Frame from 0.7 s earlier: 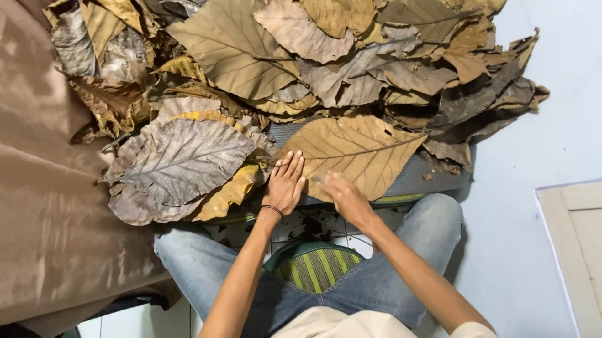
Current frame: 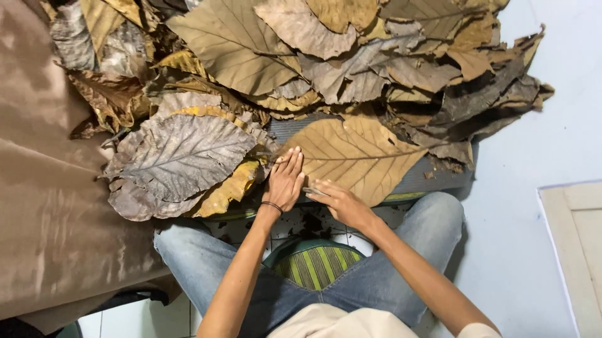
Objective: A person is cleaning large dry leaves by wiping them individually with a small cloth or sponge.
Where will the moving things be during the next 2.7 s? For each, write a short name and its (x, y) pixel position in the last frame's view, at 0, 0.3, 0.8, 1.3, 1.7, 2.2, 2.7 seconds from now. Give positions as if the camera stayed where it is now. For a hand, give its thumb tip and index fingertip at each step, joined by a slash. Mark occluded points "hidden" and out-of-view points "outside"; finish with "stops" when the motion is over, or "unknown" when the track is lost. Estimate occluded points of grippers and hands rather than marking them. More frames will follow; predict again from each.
small gray wiping cloth: (314, 191) (332, 166) (326, 172) (314, 174) (317, 168) (340, 164) (316, 149)
left hand: (303, 174)/(302, 153) (306, 179)/(306, 157) (298, 188)/(289, 166) (298, 188)/(289, 166) (297, 185)/(290, 165) (325, 188)/(302, 162) (331, 208)/(320, 184)
right hand: (325, 203)/(309, 196) (340, 178)/(326, 169) (335, 189)/(316, 177) (323, 190)/(304, 179) (322, 179)/(305, 170) (349, 174)/(333, 161) (330, 146)/(308, 150)

